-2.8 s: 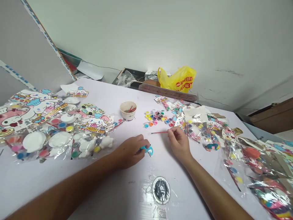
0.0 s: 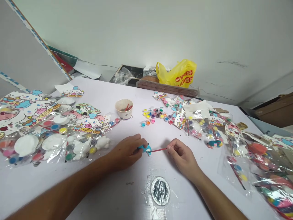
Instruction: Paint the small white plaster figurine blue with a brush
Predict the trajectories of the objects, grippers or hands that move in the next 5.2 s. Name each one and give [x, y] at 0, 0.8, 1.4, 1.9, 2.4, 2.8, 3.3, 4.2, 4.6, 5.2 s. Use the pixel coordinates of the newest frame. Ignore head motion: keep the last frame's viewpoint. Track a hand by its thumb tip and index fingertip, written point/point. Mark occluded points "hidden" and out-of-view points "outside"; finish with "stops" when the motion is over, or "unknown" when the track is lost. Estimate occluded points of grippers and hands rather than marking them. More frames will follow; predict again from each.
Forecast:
thin red paintbrush: [160, 150] [161, 151] [161, 151] [161, 151] [161, 151] [160, 150] [161, 152] [161, 152] [161, 152] [160, 134]
right hand: [167, 146]/[169, 152] [169, 147]/[172, 154] [169, 146]/[173, 154] [169, 146]/[173, 154] [169, 146]/[173, 155] [169, 147]/[172, 154] [168, 147]/[173, 155] [169, 148]/[173, 155] [169, 147]/[173, 155] [168, 131]/[172, 140]

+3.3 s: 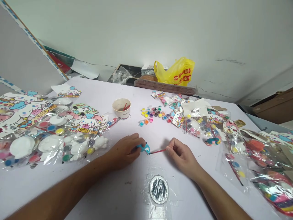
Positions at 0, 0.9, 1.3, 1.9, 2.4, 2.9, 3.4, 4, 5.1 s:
thin red paintbrush: [159, 151] [159, 151] [159, 151] [158, 133] [148, 121] [148, 123] [147, 123] [149, 126] [149, 126]
left hand: [139, 149]/[143, 150] [138, 149]/[143, 150] [138, 149]/[143, 150] [137, 149]/[143, 150] [138, 149]/[144, 151] [137, 149]/[144, 151] [137, 144]/[142, 144] [132, 139]/[142, 131] [132, 141]/[141, 130]
right hand: [166, 146]/[172, 154] [167, 146]/[172, 153] [167, 146]/[171, 153] [167, 130]/[171, 139] [153, 121]/[159, 127] [154, 119]/[158, 126] [152, 120]/[157, 127] [152, 125]/[159, 130] [153, 124]/[160, 129]

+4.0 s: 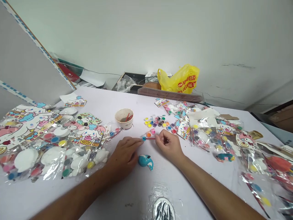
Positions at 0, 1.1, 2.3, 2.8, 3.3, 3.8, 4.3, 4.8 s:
thin red paintbrush: [152, 138] [153, 139] [155, 137] [162, 156] [163, 165] [163, 165] [163, 166] [163, 167]
left hand: [135, 152]/[145, 143] [135, 154]/[144, 142] [134, 153]/[143, 142] [134, 155]/[141, 150] [138, 159]/[145, 163] stops
right hand: [156, 137]/[163, 143] [157, 136]/[164, 142] [159, 132]/[165, 140] [171, 151]/[174, 158] [171, 161]/[174, 167] [171, 161]/[175, 167] [171, 162]/[175, 168] [170, 163]/[176, 170]

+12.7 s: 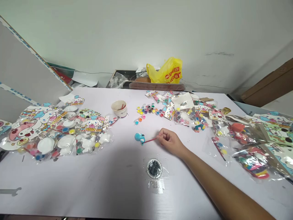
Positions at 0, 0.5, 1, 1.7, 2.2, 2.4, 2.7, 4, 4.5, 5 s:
small blue and white plaster dolphin figurine: [140, 138] [140, 138] [139, 138] [139, 138] [138, 136] [137, 136] [134, 132] [137, 138] stops
thin red paintbrush: [152, 140] [152, 140] [152, 140] [152, 141] [155, 133] [159, 133] [160, 136] [150, 136] [149, 138] [148, 140]
right hand: [155, 136]/[160, 141] [156, 136]/[162, 140] [156, 137]/[161, 141] [156, 137]/[161, 141] [162, 130]/[165, 136] [164, 127]/[166, 138] [164, 126]/[166, 138] [156, 137]/[159, 144] [154, 142]/[159, 149] [151, 145]/[158, 151]

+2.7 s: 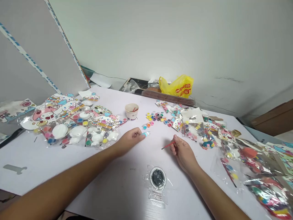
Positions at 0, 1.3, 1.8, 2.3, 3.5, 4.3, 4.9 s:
small blue and white plaster dolphin figurine: [144, 134] [145, 141] [146, 141] [146, 141] [147, 143] stops
thin red paintbrush: [168, 144] [159, 142] [157, 144] [156, 145] [155, 148] [160, 145] [150, 127]
left hand: [145, 136]/[140, 139] [149, 143]/[139, 143] [149, 143]/[139, 144] [149, 143]/[139, 143] [150, 147]/[140, 145] [149, 145]/[139, 145] [147, 148]/[140, 145]
right hand: [174, 134]/[174, 148] [165, 144]/[167, 152] [162, 148]/[165, 157] [158, 151]/[164, 159] [156, 153]/[162, 164] [159, 152]/[167, 161] [155, 128]/[153, 130]

